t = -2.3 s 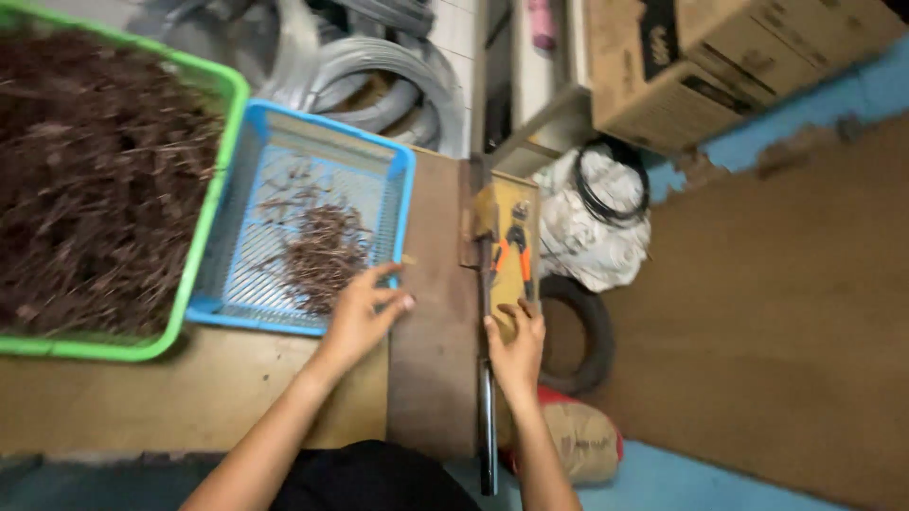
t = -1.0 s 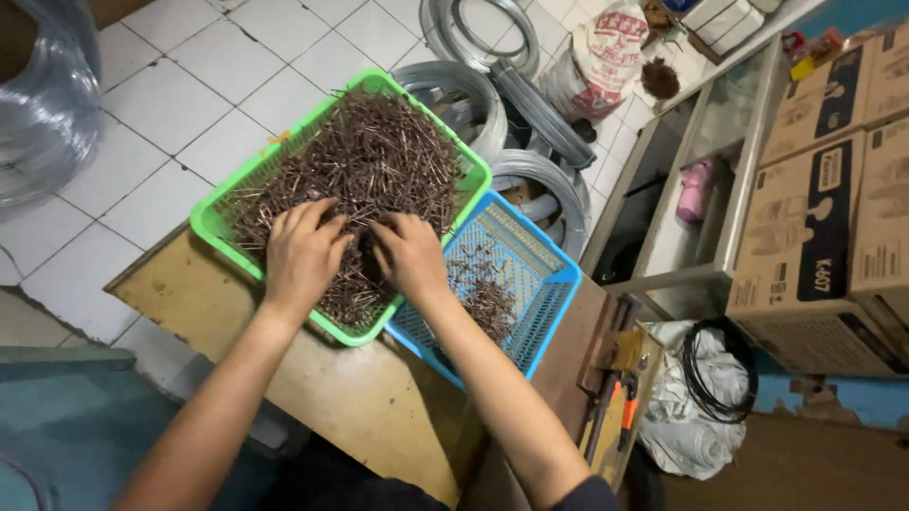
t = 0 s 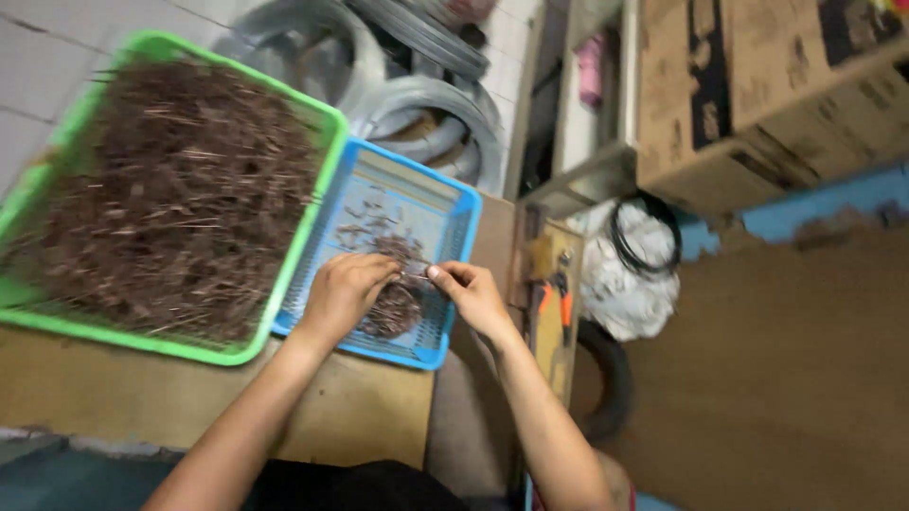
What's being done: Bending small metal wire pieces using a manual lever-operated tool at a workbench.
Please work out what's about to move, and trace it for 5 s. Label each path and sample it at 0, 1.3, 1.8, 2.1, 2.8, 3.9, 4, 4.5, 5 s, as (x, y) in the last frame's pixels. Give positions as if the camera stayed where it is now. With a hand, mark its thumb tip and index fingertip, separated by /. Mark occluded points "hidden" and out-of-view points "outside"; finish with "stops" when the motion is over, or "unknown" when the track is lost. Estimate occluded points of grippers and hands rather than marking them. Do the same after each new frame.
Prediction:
long metal lever of the bending tool: (528, 355) (585, 382) (586, 382) (571, 377) (560, 377) (546, 366) (542, 366) (543, 358) (544, 356)
small copper-colored wire piece: (413, 274) (507, 275) (521, 275) (521, 270) (531, 273) (537, 271) stops
left hand: (396, 276)/(400, 270) (499, 271)/(496, 274) (518, 274)/(513, 272) (519, 268)/(513, 266) (531, 273)/(529, 269) (539, 271)/(534, 267) stops
right hand: (430, 270)/(428, 273) (582, 386)/(572, 388) (583, 385)/(571, 389) (569, 389)/(560, 393) (556, 392)/(549, 394) (546, 337)/(523, 378) (543, 338)/(519, 379) stops

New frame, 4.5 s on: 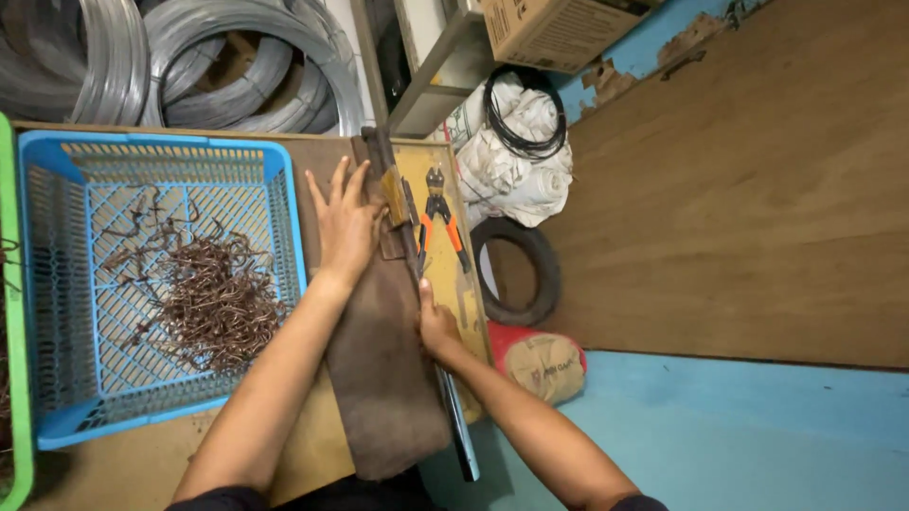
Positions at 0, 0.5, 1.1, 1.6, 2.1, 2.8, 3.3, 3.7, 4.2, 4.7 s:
long metal lever of the bending tool: (428, 305) (426, 304) (424, 308) (458, 298) (442, 316) (403, 328) stops
small copper-colored wire piece: (388, 212) (383, 209) (381, 211) (387, 230) (366, 251) hidden hidden hidden hidden hidden
left hand: (390, 211)/(382, 211) (387, 210)/(384, 206) (384, 211)/(382, 207) (386, 234)/(384, 233) (357, 262)/(356, 256) (284, 372)/(281, 364) (201, 364)/(194, 360) outside outside outside
right hand: (421, 279)/(411, 329) (418, 280)/(406, 333) (417, 304)/(427, 309) (439, 284)/(448, 296) (429, 306)/(437, 311) (356, 351)/(358, 326) (241, 336)/(232, 325) outside outside outside

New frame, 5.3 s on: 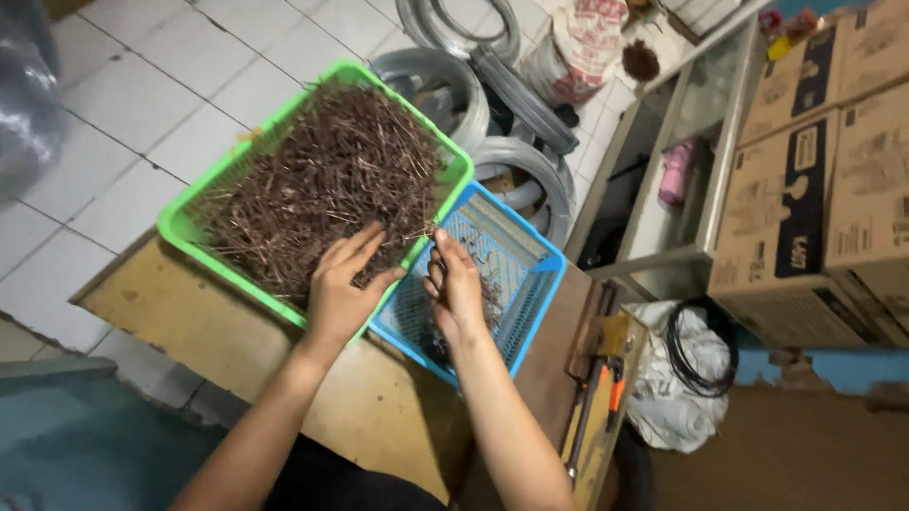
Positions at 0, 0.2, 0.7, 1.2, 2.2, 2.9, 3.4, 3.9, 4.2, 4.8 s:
long metal lever of the bending tool: (581, 430) (581, 430) (581, 430) (577, 444) (641, 452) (611, 448) (612, 448) (601, 449) (608, 440) (588, 434)
small copper-colored wire piece: (429, 231) (457, 259) (564, 322) (590, 340) (586, 342) (599, 346) (595, 342) (595, 343) (599, 342) hidden
left hand: (405, 271)/(387, 234) (440, 273)/(440, 246) (551, 318)/(558, 316) (584, 341)/(587, 338) (584, 339)/(580, 337) (599, 345)/(594, 342) stops
right hand: (438, 233)/(432, 235) (482, 257)/(472, 257) (579, 332)/(568, 332) (592, 424)/(576, 435) (637, 437)/(630, 440) (612, 434)/(604, 441) (609, 434)/(603, 438) (620, 417)/(565, 429) (617, 410)/(583, 449) (599, 413)/(567, 443)

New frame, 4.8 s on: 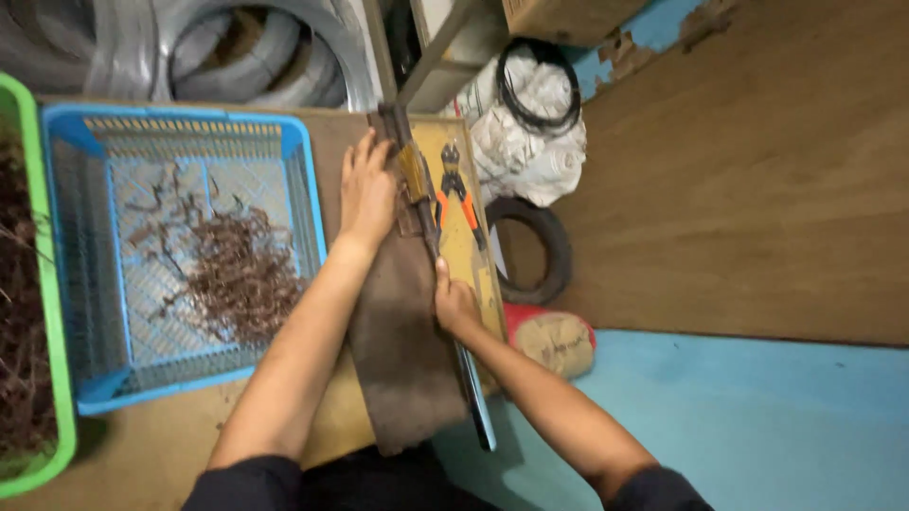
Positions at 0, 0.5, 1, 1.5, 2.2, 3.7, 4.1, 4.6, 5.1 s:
long metal lever of the bending tool: (445, 284) (443, 285) (444, 287) (444, 287) (494, 249) (406, 304) stops
small copper-colored wire piece: hidden hidden hidden hidden hidden hidden hidden outside (94, 269)
left hand: (402, 184)/(396, 182) (408, 186)/(400, 180) (406, 188)/(398, 184) (406, 182)/(400, 186) (404, 202)/(403, 194) (216, 341)/(222, 327) outside outside (57, 330)/(58, 307)
right hand: (440, 260)/(438, 300) (440, 260)/(430, 312) (442, 260)/(429, 314) (440, 261)/(432, 292) (464, 222)/(471, 234) (266, 300)/(258, 268) outside outside (144, 240)/(163, 248)

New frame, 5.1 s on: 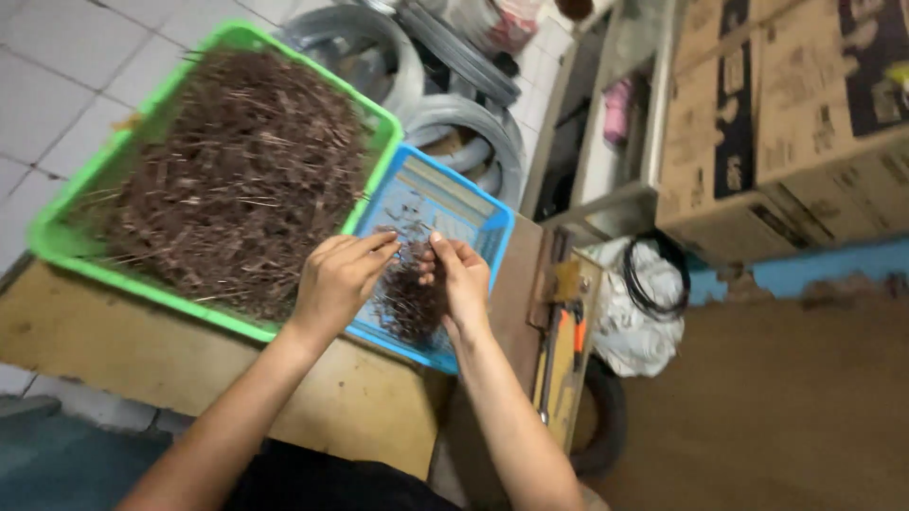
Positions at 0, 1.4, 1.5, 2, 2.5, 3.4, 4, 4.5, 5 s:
long metal lever of the bending tool: (547, 376) (585, 394) (605, 389) (643, 382) (609, 391) (572, 383) (564, 370) (560, 374) (587, 391)
small copper-colored wire piece: (413, 238) (535, 286) (536, 289) (545, 291) (558, 294) (562, 292) hidden hidden (557, 298)
left hand: (393, 259)/(402, 248) (537, 285)/(534, 283) (538, 286)/(534, 288) (544, 290)/(540, 290) (558, 292)/(556, 290) (565, 292)/(559, 290) (569, 291)/(566, 287) (568, 287)/(565, 287) (562, 298)/(557, 297)
right hand: (434, 237)/(434, 247) (572, 369)/(558, 386) (589, 371)/(583, 384) (620, 365)/(606, 383) (592, 377)/(583, 392) (576, 361)/(543, 401) (566, 358)/(540, 387) (565, 361)/(536, 393) (585, 361)/(567, 387)

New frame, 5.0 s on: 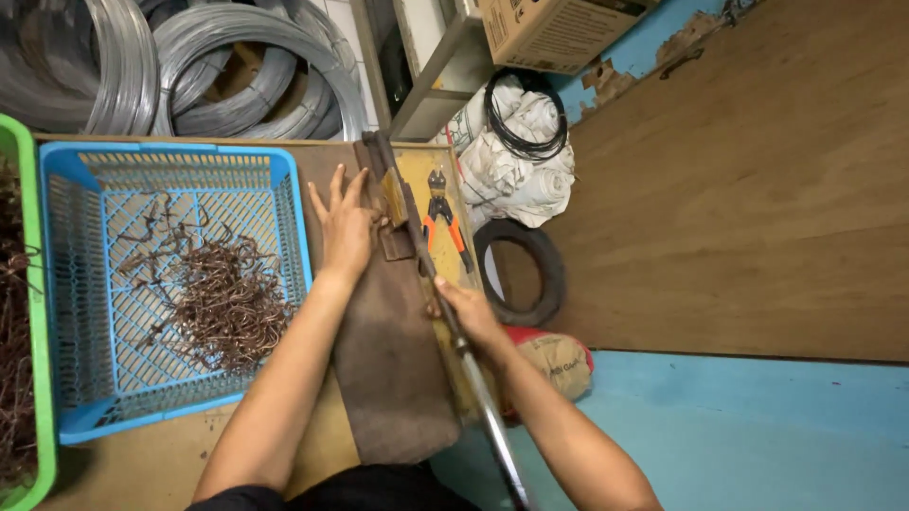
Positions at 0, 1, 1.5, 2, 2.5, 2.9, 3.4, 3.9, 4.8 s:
long metal lever of the bending tool: (447, 312) (421, 325) (408, 314) (408, 314) (408, 314) (408, 314) (453, 313) (475, 293) (441, 316)
small copper-colored wire piece: hidden hidden hidden hidden (64, 329) (305, 256) (370, 218) (377, 217) (391, 212)
left hand: (389, 219)/(385, 220) (301, 348)/(300, 345) (159, 323)/(172, 314) outside (24, 367)/(23, 352) (276, 278)/(280, 270) (356, 229)/(354, 232) (345, 221)/(348, 236) (386, 211)/(383, 219)
right hand: (434, 281)/(431, 315) (410, 299)/(429, 292) (210, 283)/(215, 250) outside (91, 295)/(114, 277) (403, 246)/(413, 233) (441, 286)/(437, 294) (460, 277)/(456, 290) (430, 302)/(425, 312)

